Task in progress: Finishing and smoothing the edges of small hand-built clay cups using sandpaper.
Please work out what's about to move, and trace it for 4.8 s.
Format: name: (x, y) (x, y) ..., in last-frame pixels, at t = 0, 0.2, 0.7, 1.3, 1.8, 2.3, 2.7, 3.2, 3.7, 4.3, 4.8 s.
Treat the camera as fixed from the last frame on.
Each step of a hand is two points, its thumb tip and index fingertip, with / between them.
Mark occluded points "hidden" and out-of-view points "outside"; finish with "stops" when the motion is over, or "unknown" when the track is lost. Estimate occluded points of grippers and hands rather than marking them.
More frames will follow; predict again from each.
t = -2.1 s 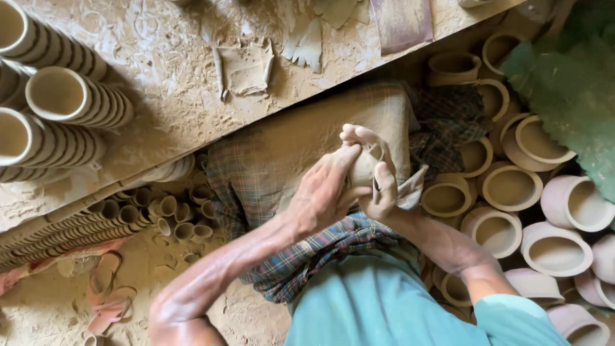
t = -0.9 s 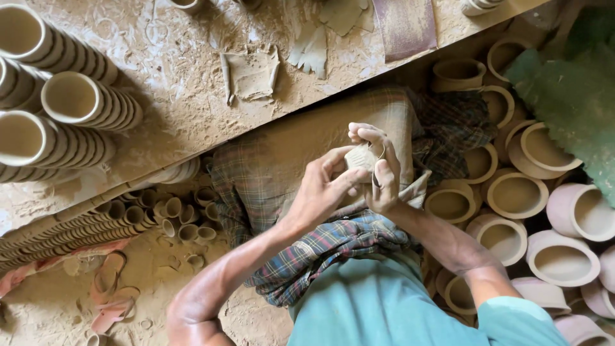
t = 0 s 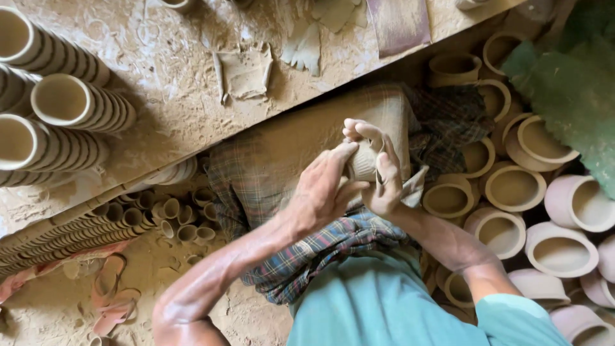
small ribbed clay cup: (363, 161) (355, 153) (340, 140) (326, 151) (324, 149) (319, 151) (315, 148) (292, 153) (298, 152) (304, 163) (297, 148)
worn dusty sandpaper piece: (379, 157) (369, 151) (355, 150) (352, 141) (346, 145) (347, 143) (348, 139) (358, 140) stops
left hand: (364, 184)/(349, 144) (340, 178)/(362, 152) (330, 167)/(338, 131) (327, 169)/(320, 133) (329, 170)/(328, 138) (326, 171)/(322, 136) (321, 164)/(317, 138) (289, 168)/(290, 133) (282, 163)/(294, 131) (308, 178)/(297, 148) (308, 165)/(305, 159)
right hand: (382, 157)/(359, 129) (372, 140)/(345, 118) (375, 138)/(335, 123) (362, 142)/(351, 112) (360, 130)/(331, 117) (364, 125)/(333, 119) (369, 124)/(335, 125) (383, 129)/(354, 121) (381, 143)/(360, 132) (381, 133)/(353, 120) (379, 133)/(354, 122)

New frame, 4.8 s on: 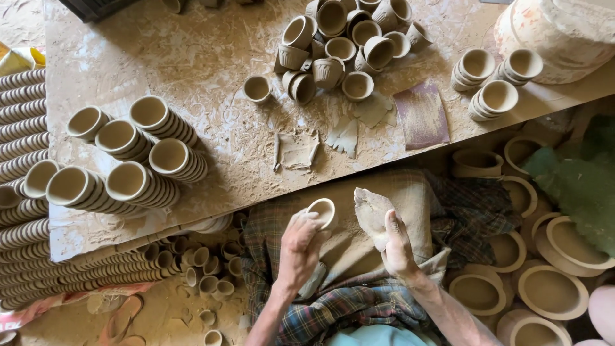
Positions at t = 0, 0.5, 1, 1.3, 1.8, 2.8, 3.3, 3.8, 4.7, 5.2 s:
worn dusty sandpaper piece: (372, 213) (371, 213) (368, 213) (368, 219) (364, 218) (366, 224) (365, 224) (363, 224) (352, 217) (346, 212)
left hand: (327, 230)/(326, 225) (303, 219)/(312, 212) (299, 221)/(310, 216) (301, 223)/(312, 217) (303, 227)/(312, 218) (305, 225)/(314, 219) (303, 225)/(312, 218) (304, 225)/(313, 217) (296, 220)/(311, 213) (340, 233)/(337, 219)
right hand: (391, 210)/(371, 198) (390, 209)/(368, 199) (389, 210)/(367, 199) (388, 214)/(366, 203) (384, 217)/(363, 215) (386, 224)/(366, 211) (384, 222)/(364, 209) (382, 222)/(362, 211) (371, 216)/(351, 202) (363, 203)/(334, 195)

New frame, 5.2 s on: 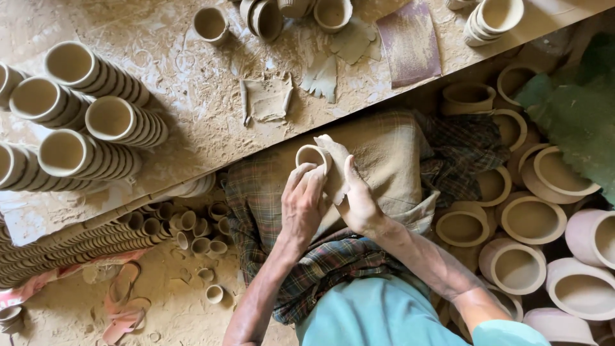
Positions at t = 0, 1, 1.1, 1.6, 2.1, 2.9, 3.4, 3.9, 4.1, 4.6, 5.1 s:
small ribbed clay cup: (312, 161) (325, 168) (320, 163) (320, 160) (316, 158) (334, 167) (338, 173) (311, 159) (323, 158) (321, 153) (337, 166)
worn dusty sandpaper piece: (334, 166) (340, 149) (341, 149) (336, 155) (333, 155) (332, 142) (335, 144) (343, 150) (340, 147) (340, 152) (338, 142)
left hand: (329, 189)/(325, 175) (313, 169)/(322, 161) (310, 169)/(321, 160) (321, 175)/(324, 167) (328, 176)/(331, 172) (330, 178)/(335, 178) (346, 198)/(344, 187) (296, 167)/(311, 154) (326, 182)/(325, 167) (327, 175)/(333, 165) (345, 187)/(347, 173)
right hand: (353, 156)/(321, 148) (360, 139)/(329, 127) (363, 142)/(332, 129) (355, 157)/(333, 129) (344, 165)/(329, 130) (359, 137)/(330, 119) (361, 133)/(329, 117) (365, 144)/(336, 125) (363, 137)/(331, 118) (362, 142)/(325, 144) (362, 142)/(337, 126)

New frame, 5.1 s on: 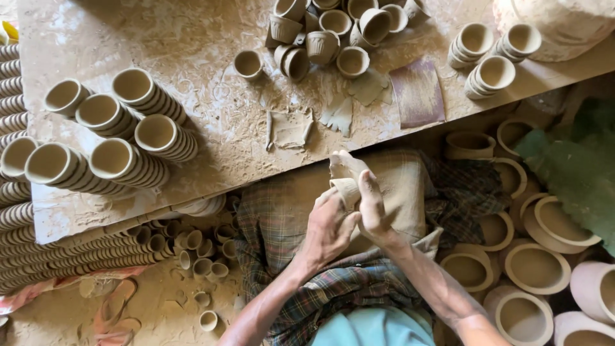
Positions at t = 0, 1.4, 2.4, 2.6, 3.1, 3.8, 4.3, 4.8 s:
small ribbed clay cup: (344, 191) (346, 197) (310, 178) (312, 179) (335, 181) (340, 186) (322, 179) (314, 172)
worn dusty sandpaper piece: (346, 170) (345, 172) (360, 170) (361, 172) (347, 170) (350, 173) (356, 173) (335, 179)
left hand: (351, 211)/(353, 198) (347, 217)/(349, 207) (298, 185)/(308, 172) (298, 187)/(309, 171) (336, 197)/(339, 202) (346, 202)/(346, 199) (307, 179)/(319, 170) (311, 181)/(319, 177)
right hand: (368, 170)/(345, 156) (373, 163)/(339, 152) (378, 173)/(354, 173) (379, 181)/(365, 186) (363, 187)/(350, 150) (369, 169)/(344, 159) (360, 186)/(347, 156) (329, 193)/(326, 168)

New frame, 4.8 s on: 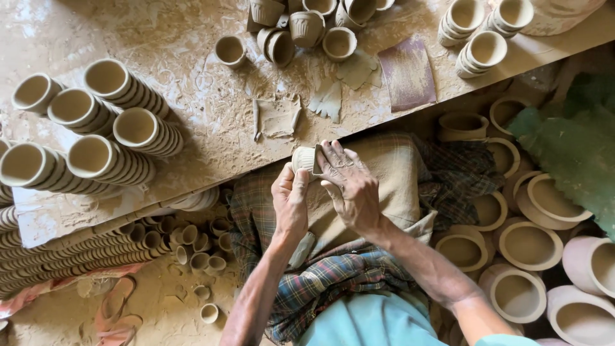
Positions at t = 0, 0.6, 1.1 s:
worn dusty sandpaper piece: (328, 167) (317, 169) (344, 150)
left hand: (303, 170)/(311, 166) (300, 165)/(308, 161) (294, 162)/(303, 150)
right hand: (322, 181)/(318, 155) (317, 187)/(316, 161) (348, 158)/(341, 136)

